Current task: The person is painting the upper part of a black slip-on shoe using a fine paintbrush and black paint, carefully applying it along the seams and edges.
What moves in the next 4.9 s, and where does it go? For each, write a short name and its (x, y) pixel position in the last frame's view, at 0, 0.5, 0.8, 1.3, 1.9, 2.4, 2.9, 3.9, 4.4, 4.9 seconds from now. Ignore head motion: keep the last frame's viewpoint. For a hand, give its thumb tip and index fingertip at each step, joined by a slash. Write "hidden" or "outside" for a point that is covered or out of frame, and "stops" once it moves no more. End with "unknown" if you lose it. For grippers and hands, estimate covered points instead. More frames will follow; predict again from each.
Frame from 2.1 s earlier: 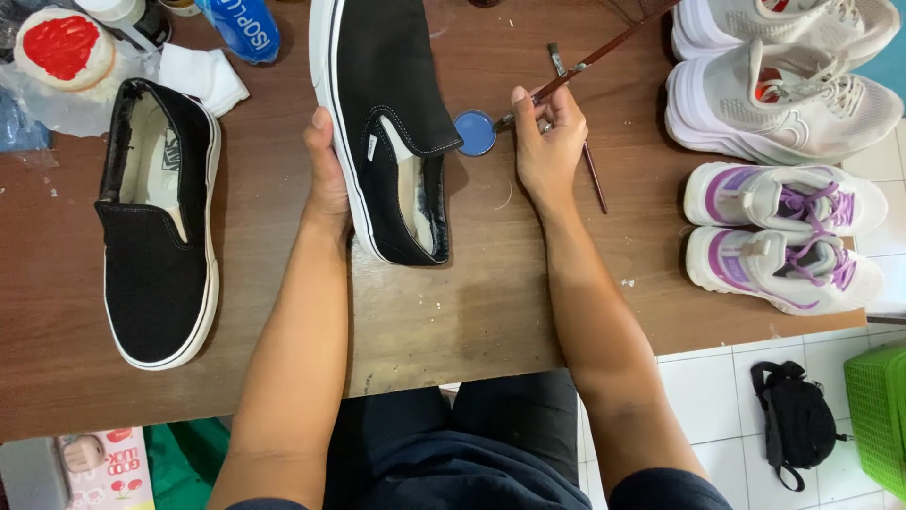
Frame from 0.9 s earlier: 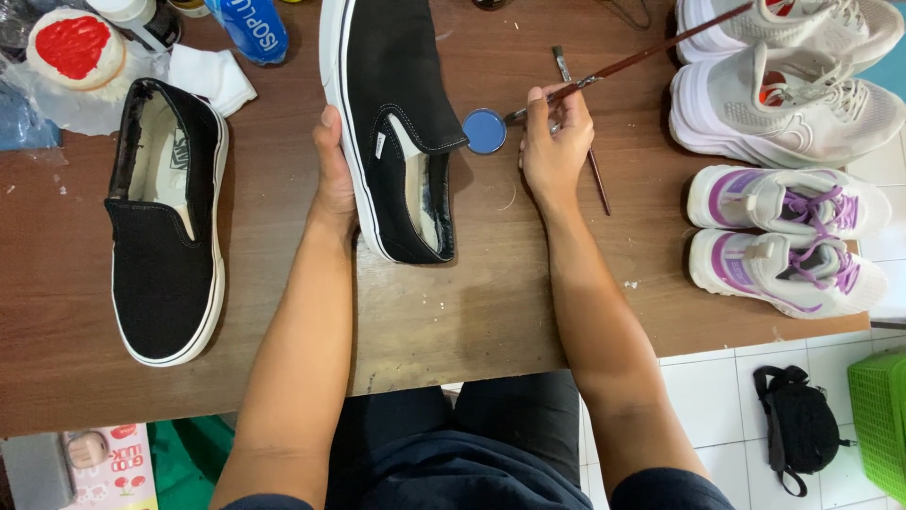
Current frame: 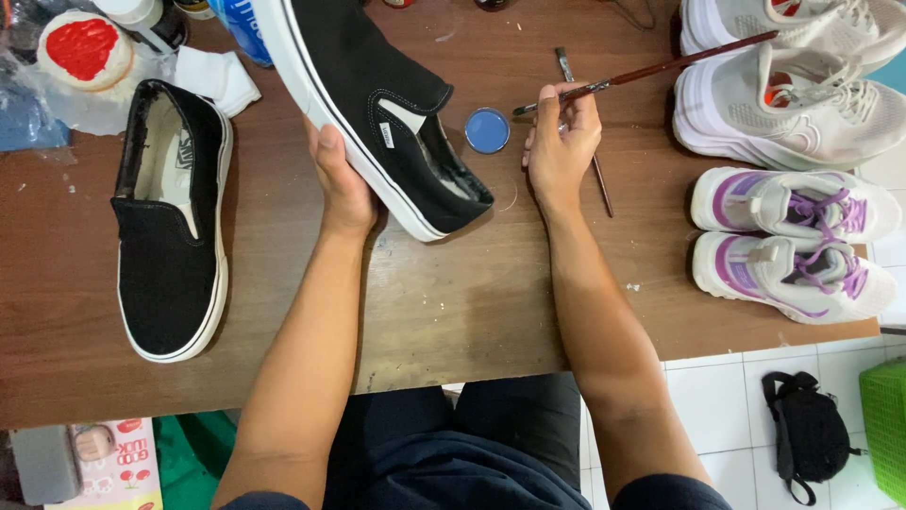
black slip-on shoe: (371, 96) (368, 110) (381, 112) stops
long brown-handled paintbrush: (646, 72) (641, 102) (625, 211) (567, 257) (567, 261) (550, 262) (566, 266) (561, 262) (561, 263) (553, 265)
left hand: (326, 128)/(330, 78) (327, 136)/(372, 100) (349, 137)/(365, 86) (353, 157)/(349, 81) stops
right hand: (552, 87)/(548, 99) (563, 85)/(554, 90) (496, 169)/(506, 154) (449, 190)/(455, 186) (445, 190)/(446, 190) (447, 186)/(446, 184) (448, 195)/(446, 191) (445, 195)/(442, 189) (443, 198)/(441, 195) (448, 190)/(446, 186)

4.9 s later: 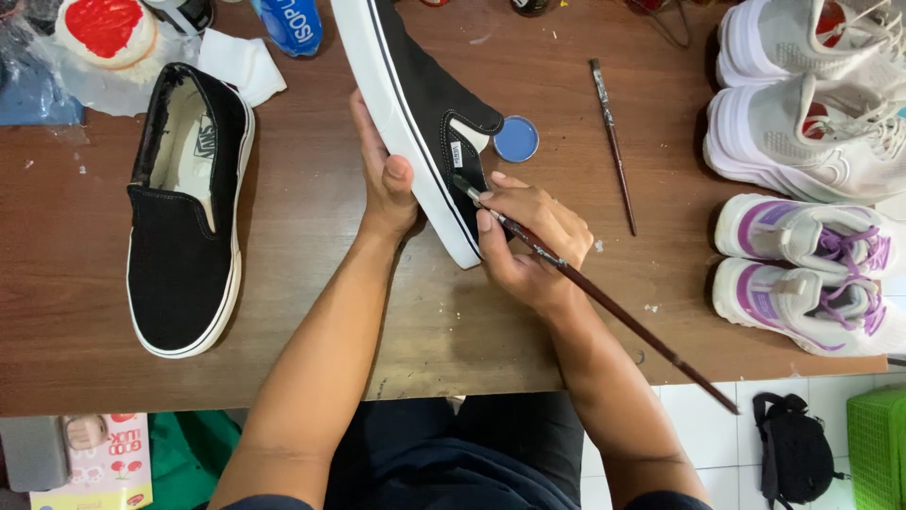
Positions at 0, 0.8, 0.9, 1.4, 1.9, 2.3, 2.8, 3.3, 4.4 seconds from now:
long brown-handled paintbrush: (595, 292) (584, 293) (601, 300) (584, 300) (595, 301) (614, 315) (602, 307) (614, 315) (622, 314)
left hand: (396, 170)/(383, 81) (411, 185)/(382, 84) (415, 189)/(384, 86) (423, 198)/(377, 86) (432, 225)/(379, 80) (432, 232)/(380, 82) (433, 230)/(379, 84) (425, 221)/(377, 82) (409, 188)/(379, 83)
right hand: (489, 206)/(487, 202) (491, 201)/(494, 198) (493, 208)/(494, 205) (497, 201)/(496, 200) (500, 213)/(507, 205) (496, 221)/(503, 216) (496, 217)/(506, 212) (493, 219)/(496, 219) (496, 226)/(498, 226)

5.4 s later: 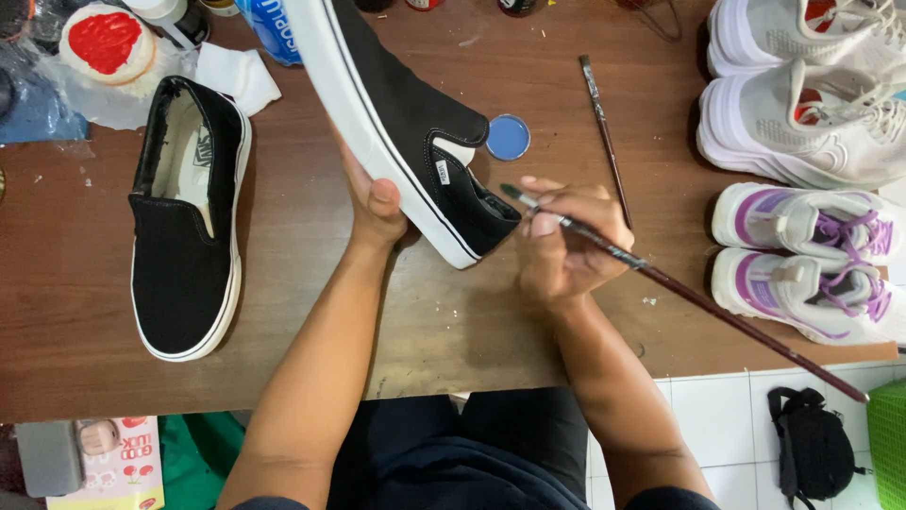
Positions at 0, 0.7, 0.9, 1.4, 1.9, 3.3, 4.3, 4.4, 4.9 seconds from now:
black slip-on shoe: (396, 113) (370, 234) (383, 246) (400, 266) (412, 267) stops
long brown-handled paintbrush: (679, 289) (661, 320) (626, 307) (600, 313) (583, 330) (583, 338) (572, 350) (574, 353) (567, 357)
left hand: (379, 191)/(355, 84) (429, 294)/(410, 254) (430, 320)/(391, 269) (383, 369)/(316, 309) (401, 392)/(338, 322) stops
right hand: (538, 211)/(541, 203) (571, 265)/(578, 258) (530, 271)/(534, 262) (509, 279)/(509, 271) (494, 281)/(494, 274) (487, 297)/(485, 293) (473, 309)/(469, 306) stops

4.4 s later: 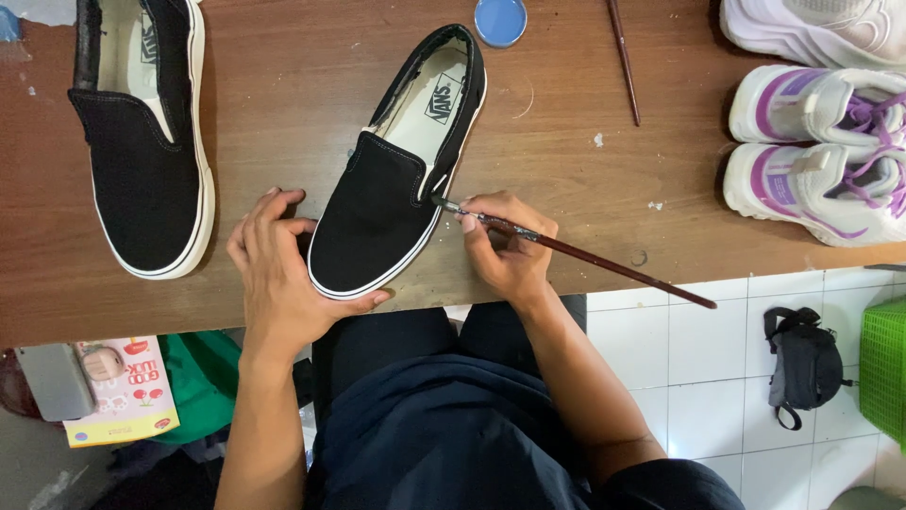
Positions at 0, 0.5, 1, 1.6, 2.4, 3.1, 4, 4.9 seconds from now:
right hand: (465, 215)/(460, 212) (458, 214)/(456, 210) (471, 206)/(467, 205) (466, 217)/(462, 216) (456, 225)/(452, 222) (458, 224)/(455, 219) (460, 217)/(462, 211) (476, 199)/(477, 187)

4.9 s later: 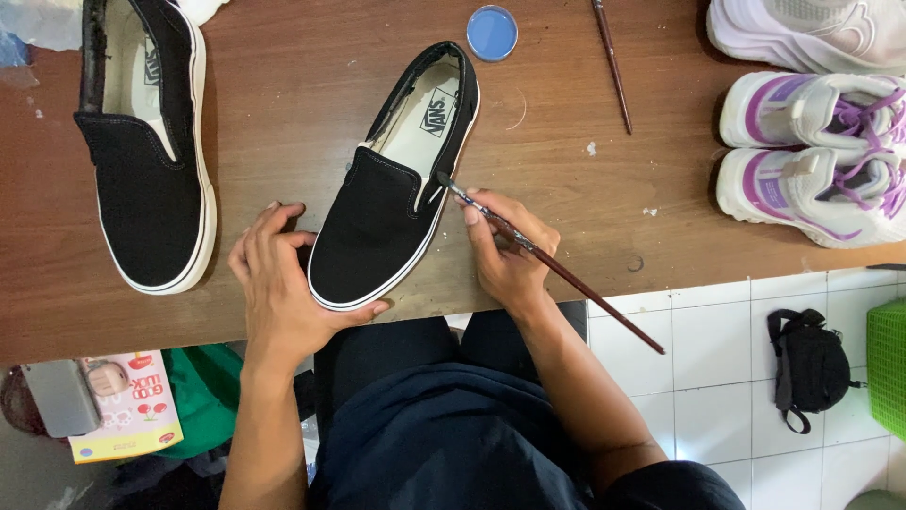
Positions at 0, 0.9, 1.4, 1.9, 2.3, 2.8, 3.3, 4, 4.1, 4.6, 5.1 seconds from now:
long brown-handled paintbrush: (551, 262) (557, 254) (560, 247) (558, 250) (563, 260) (562, 264) (569, 264) (584, 248) (580, 249) (575, 247) (558, 272)
right hand: (469, 210)/(471, 198) (471, 210)/(470, 194) (480, 206)/(475, 187) (478, 207)/(472, 185) (476, 221)/(468, 205) (461, 230)/(451, 227) (471, 231)/(463, 222) (492, 206)/(481, 196) (497, 199)/(487, 189) (481, 207)/(472, 197) (465, 234)/(454, 228)

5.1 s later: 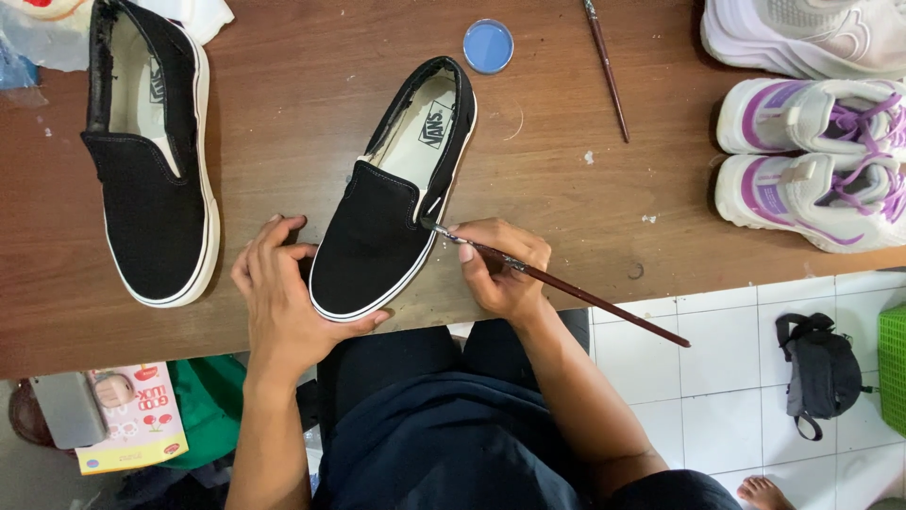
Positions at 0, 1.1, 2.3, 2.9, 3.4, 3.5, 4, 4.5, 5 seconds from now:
black slip-on shoe: (392, 193) (392, 193) (384, 185) (373, 183) (391, 196) stops
long brown-handled paintbrush: (555, 282) (570, 266) (600, 278) (606, 279) (718, 89) (686, 52) outside outside outside
left hand: (390, 311)/(313, 256) (390, 312)/(313, 258) (377, 314)/(310, 245) (353, 314)/(300, 252) (388, 309)/(319, 242) (389, 309)/(318, 244) (390, 309)/(321, 245) stops
right hand: (462, 245)/(451, 239) (476, 228)/(464, 230) (515, 218)/(502, 210) (530, 221)/(520, 206) (596, 13)/(601, 3) (564, 2)/outside (518, 18)/(517, 27) (508, 19)/(510, 30) (508, 22)/(508, 31)

